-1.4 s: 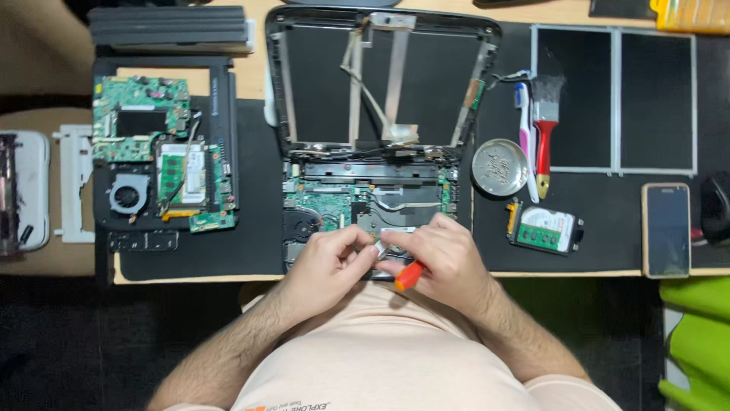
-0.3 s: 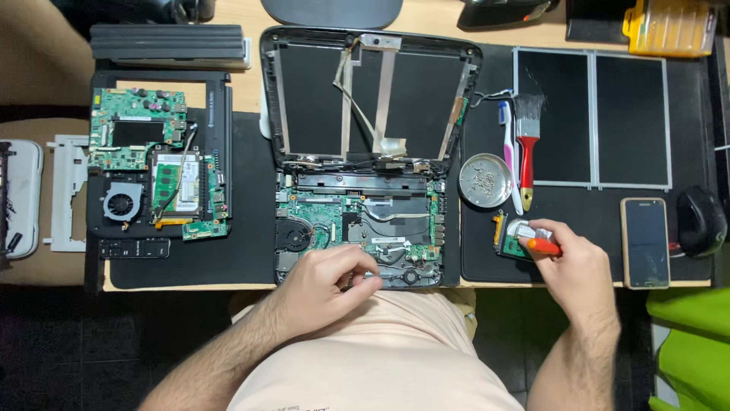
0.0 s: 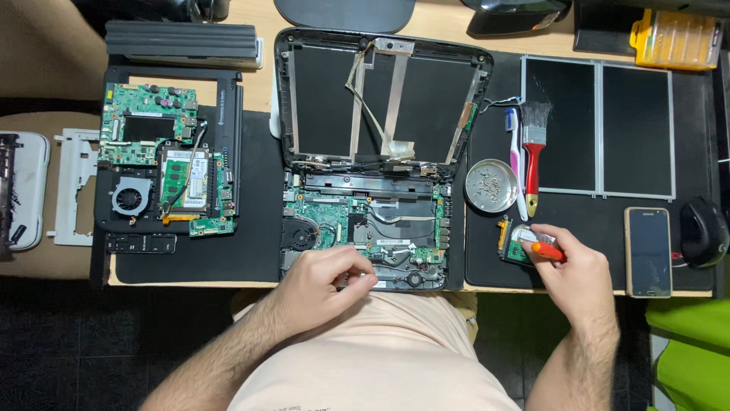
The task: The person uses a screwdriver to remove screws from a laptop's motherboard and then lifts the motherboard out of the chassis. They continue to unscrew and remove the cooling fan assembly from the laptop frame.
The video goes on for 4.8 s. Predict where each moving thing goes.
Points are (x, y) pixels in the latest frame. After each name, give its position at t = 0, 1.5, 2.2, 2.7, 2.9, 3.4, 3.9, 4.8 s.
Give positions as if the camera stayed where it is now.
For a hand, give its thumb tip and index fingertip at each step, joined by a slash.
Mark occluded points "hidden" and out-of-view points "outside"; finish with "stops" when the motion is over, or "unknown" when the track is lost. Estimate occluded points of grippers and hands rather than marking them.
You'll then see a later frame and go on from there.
orange-handled screwdriver: (545, 251) (438, 235) (414, 238) (425, 234) (433, 234) (407, 244) (329, 181) (332, 170)
left hand: (372, 277)/(369, 280) (302, 228)/(301, 218) (312, 243)/(324, 235) (312, 233)/(313, 220) (304, 237)/(313, 225) (280, 240)/(301, 219) (288, 197)/(274, 152) (305, 205)/(287, 158)
right hand: (529, 249)/(533, 231) (421, 227)/(416, 234) (401, 232)/(400, 236) (410, 230)/(405, 232) (417, 229)/(410, 234) (383, 241)/(401, 249) (307, 195)/(313, 184) (319, 183)/(324, 158)

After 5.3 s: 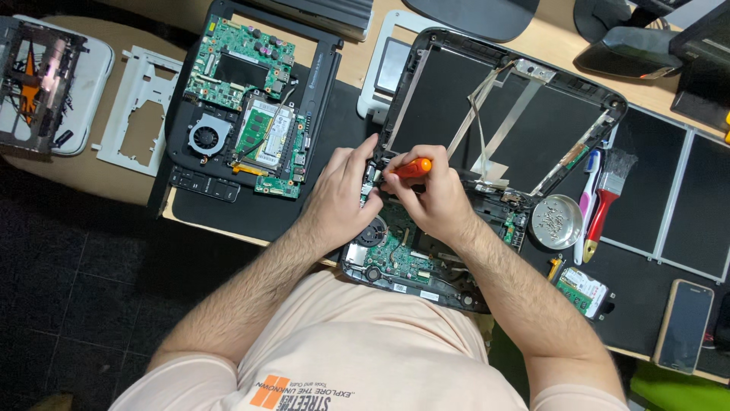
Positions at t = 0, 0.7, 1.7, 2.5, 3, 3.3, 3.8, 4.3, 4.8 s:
orange-handled screwdriver: (408, 169) (390, 196) (408, 165) (407, 165) (401, 177) (408, 173) (405, 171) (406, 165) (430, 159)
left hand: (371, 193)/(374, 136) (373, 193)/(374, 134) (371, 185)/(373, 137) (372, 184)/(375, 134) (370, 191)/(375, 135) (371, 190)/(374, 136) (371, 187)/(374, 135) (377, 192)/(376, 133) (376, 175)/(376, 165)
right hand: (394, 175)/(407, 161) (379, 195)/(383, 189) (395, 166)/(410, 156) (392, 166)/(404, 155) (386, 179)/(397, 169) (390, 176)/(404, 165) (388, 171)/(402, 161) (391, 168)/(406, 156) (406, 164)/(430, 144)

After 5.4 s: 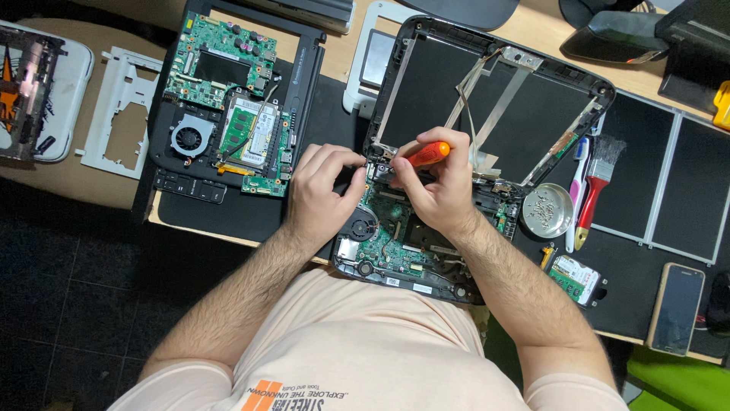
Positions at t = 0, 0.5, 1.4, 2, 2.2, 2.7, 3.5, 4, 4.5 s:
orange-handled screwdriver: (423, 155) (424, 155) (470, 213) (442, 264) (440, 268) (440, 278) (438, 274) stops
left hand: (359, 165)/(363, 163) (370, 170)/(367, 161) (377, 213)/(384, 207) (382, 245)/(386, 247) (383, 248)/(384, 248) (384, 250)/(381, 250) stops
right hand: (399, 159)/(422, 137) (402, 159)/(423, 139) (442, 223)/(490, 179) (417, 262)/(445, 247) (414, 267)/(440, 261) (421, 273)/(438, 283) (420, 269)/(423, 272) stops

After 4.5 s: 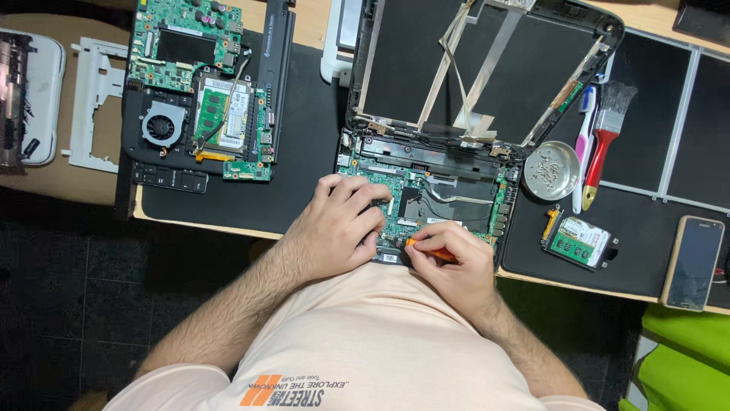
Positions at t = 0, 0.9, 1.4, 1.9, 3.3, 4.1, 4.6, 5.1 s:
orange-handled screwdriver: (431, 249) (436, 250) (474, 251) (442, 246) (474, 259) (469, 260) (466, 265) (465, 265)
left hand: (376, 231)/(370, 229) (379, 223)/(376, 222) (385, 230)/(391, 220) (395, 242)/(390, 231) (410, 231)/(401, 233) (409, 232)/(406, 233) stops
right hand: (415, 245)/(414, 247) (415, 244)/(427, 252) (451, 247)/(497, 233) (422, 241)/(443, 225) (442, 249)/(449, 250) (438, 249)/(445, 252) stops

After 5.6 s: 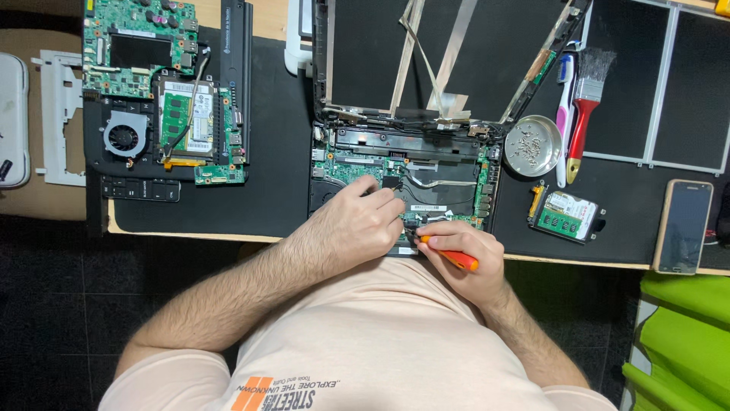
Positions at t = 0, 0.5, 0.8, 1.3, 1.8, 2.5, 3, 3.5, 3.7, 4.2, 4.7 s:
orange-handled screwdriver: (449, 253) (477, 259) (516, 255) (525, 261) (506, 254) (470, 225) (464, 232) (464, 232) (468, 231) (431, 236) (429, 231)
left hand: (397, 219)/(389, 221) (405, 220)/(393, 219) (410, 219)/(397, 223) (414, 219)/(404, 219) (415, 224)/(405, 223) (413, 233)/(403, 232) stops
right hand: (421, 241)/(426, 245) (441, 246)/(455, 251) (492, 247)/(501, 248) (501, 243)/(501, 245) (478, 242)/(491, 237) (438, 223)/(475, 208) (431, 227)/(461, 223) (432, 224)/(462, 225) (436, 223)/(465, 222) (425, 229)/(424, 218) (423, 230)/(425, 220)

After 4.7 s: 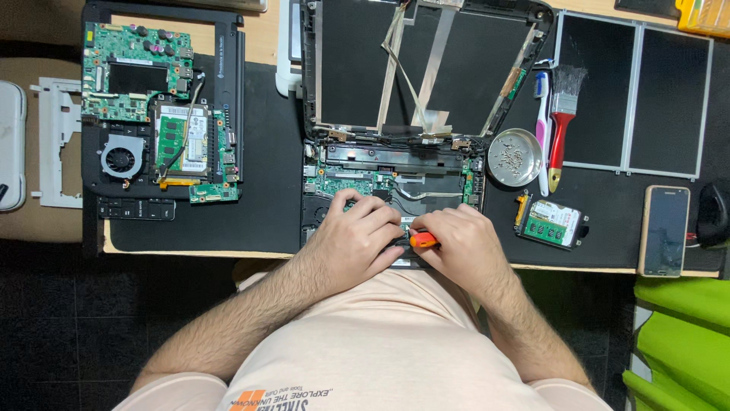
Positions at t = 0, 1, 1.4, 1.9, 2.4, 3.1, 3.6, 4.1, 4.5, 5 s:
orange-handled screwdriver: (421, 240) (421, 239) (419, 239) (427, 242) (456, 241) (498, 235) (502, 237) (494, 233) stops
left hand: (402, 244)/(394, 236) (401, 244)/(394, 236) (401, 244)/(394, 236) (402, 244)/(393, 236) (401, 244)/(395, 236) (433, 223)/(425, 223) stops
right hand: (416, 239)/(417, 230) (416, 235)/(415, 229) (415, 238)/(416, 228) (415, 232)/(416, 230) (433, 235)/(435, 238) (469, 225)/(492, 227) (470, 227)/(517, 224) (464, 224)/(502, 224) (464, 224)/(501, 229) (462, 224)/(498, 232)

